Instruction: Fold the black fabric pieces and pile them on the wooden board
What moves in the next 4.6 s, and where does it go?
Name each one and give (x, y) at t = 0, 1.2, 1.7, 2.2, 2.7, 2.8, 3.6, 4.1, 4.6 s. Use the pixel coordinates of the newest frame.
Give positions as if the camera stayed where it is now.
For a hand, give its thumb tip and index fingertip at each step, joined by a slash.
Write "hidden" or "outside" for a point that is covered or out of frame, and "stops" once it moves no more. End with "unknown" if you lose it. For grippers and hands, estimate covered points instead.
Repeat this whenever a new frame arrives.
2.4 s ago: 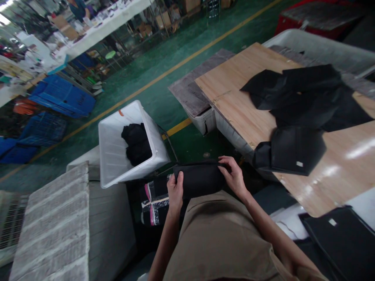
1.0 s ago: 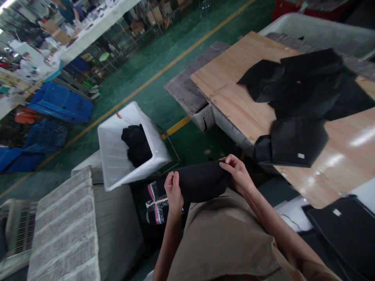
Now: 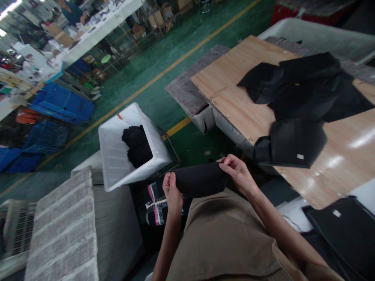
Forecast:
black fabric piece: (200, 179) (205, 187) (206, 187) (206, 189) (206, 190) (206, 190) (213, 188) stops
left hand: (173, 174)/(176, 178) (194, 180)/(190, 190) (209, 180)/(202, 186) (206, 182)/(203, 187) (205, 179)/(205, 185) (206, 180)/(206, 185) (208, 182)/(209, 186) stops
right hand: (220, 164)/(226, 168) (215, 175)/(222, 178) (206, 179)/(211, 179) (210, 183)/(212, 180) (209, 185)/(210, 185) (209, 185)/(210, 185) (211, 181)/(211, 176) stops

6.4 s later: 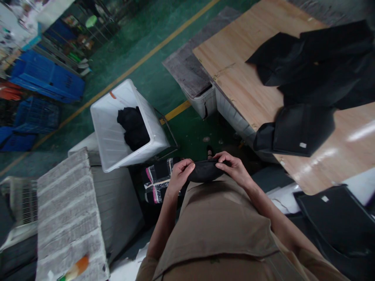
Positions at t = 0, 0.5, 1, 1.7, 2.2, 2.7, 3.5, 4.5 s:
left hand: (194, 164)/(192, 171) (193, 164)/(190, 172) (198, 166)/(198, 172) (192, 164)/(186, 172) (192, 164)/(185, 173) (193, 164)/(186, 173) (192, 165)/(186, 173) (206, 169)/(201, 172)
right hand: (216, 165)/(220, 166) (216, 163)/(220, 166) (210, 166)/(213, 169) (216, 166)/(220, 166) (216, 161)/(219, 161) (214, 166)/(215, 165) (214, 162)/(219, 163) (213, 171)/(218, 169)

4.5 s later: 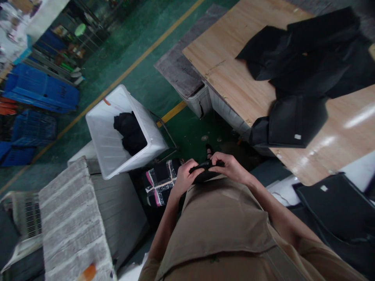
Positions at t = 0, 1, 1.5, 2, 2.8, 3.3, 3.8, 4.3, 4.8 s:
black fabric piece: (206, 173) (207, 174) (209, 173) (213, 171) (213, 174) (213, 172) (213, 175) stops
left hand: (203, 168)/(198, 172) (206, 163)/(206, 169) (206, 165)/(206, 170) (209, 167)/(208, 172) (209, 169)/(209, 173) (207, 169)/(208, 173) (209, 168)/(209, 172) (211, 170)/(210, 171) (209, 169)/(207, 176)
right hand: (209, 170)/(215, 168) (209, 168)/(210, 169) (209, 166)/(211, 163) (210, 165)/(208, 158) (211, 167)/(208, 160) (216, 175)/(212, 168) (212, 166)/(213, 166) stops

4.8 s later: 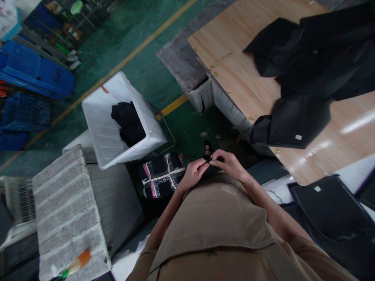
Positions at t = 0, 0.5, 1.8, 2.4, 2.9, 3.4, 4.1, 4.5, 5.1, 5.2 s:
black fabric piece: (211, 170) (208, 169) (205, 168) (204, 167) (202, 164) (209, 160) (225, 138) (268, 53) stops
black fabric piece: (296, 123) (296, 123) (296, 123) (296, 123) (296, 123) (296, 123) (296, 123) (288, 123) (339, 122) (371, 125)
left hand: (208, 164)/(205, 171) (205, 163)/(198, 171) (197, 159)/(195, 167) (190, 157)/(189, 164) (182, 154)/(184, 158) unknown
right hand: (210, 162)/(214, 162) (211, 166)/(214, 165) (212, 161)/(217, 163) (214, 160)/(220, 162) (225, 152)/(226, 155) (229, 141)/(229, 150) (282, 106)/(267, 119) (293, 119)/(302, 112) (360, 140)/(347, 145) outside

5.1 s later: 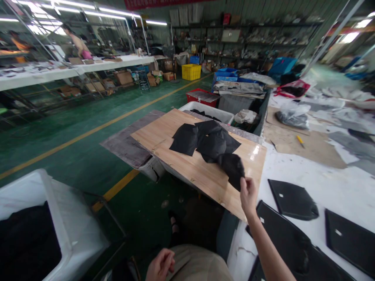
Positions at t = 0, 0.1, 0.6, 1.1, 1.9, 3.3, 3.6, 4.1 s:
black fabric piece: (233, 169) (242, 168) (172, 224) (168, 239) (162, 236) (156, 245) (156, 253) (156, 253)
left hand: (174, 251)/(175, 259) (175, 249)/(176, 257) (181, 245)/(178, 224) (151, 259)/(153, 254) (128, 258)/(124, 248) (124, 258)/(131, 254) (123, 256)/(128, 257) (122, 257)/(127, 261)
right hand: (242, 179)/(241, 183) (252, 177)/(251, 182) (173, 231)/(175, 237) (182, 213)/(181, 208) (182, 212)/(185, 208) (170, 217)/(175, 216) (170, 216)/(175, 219) (170, 216)/(177, 218)

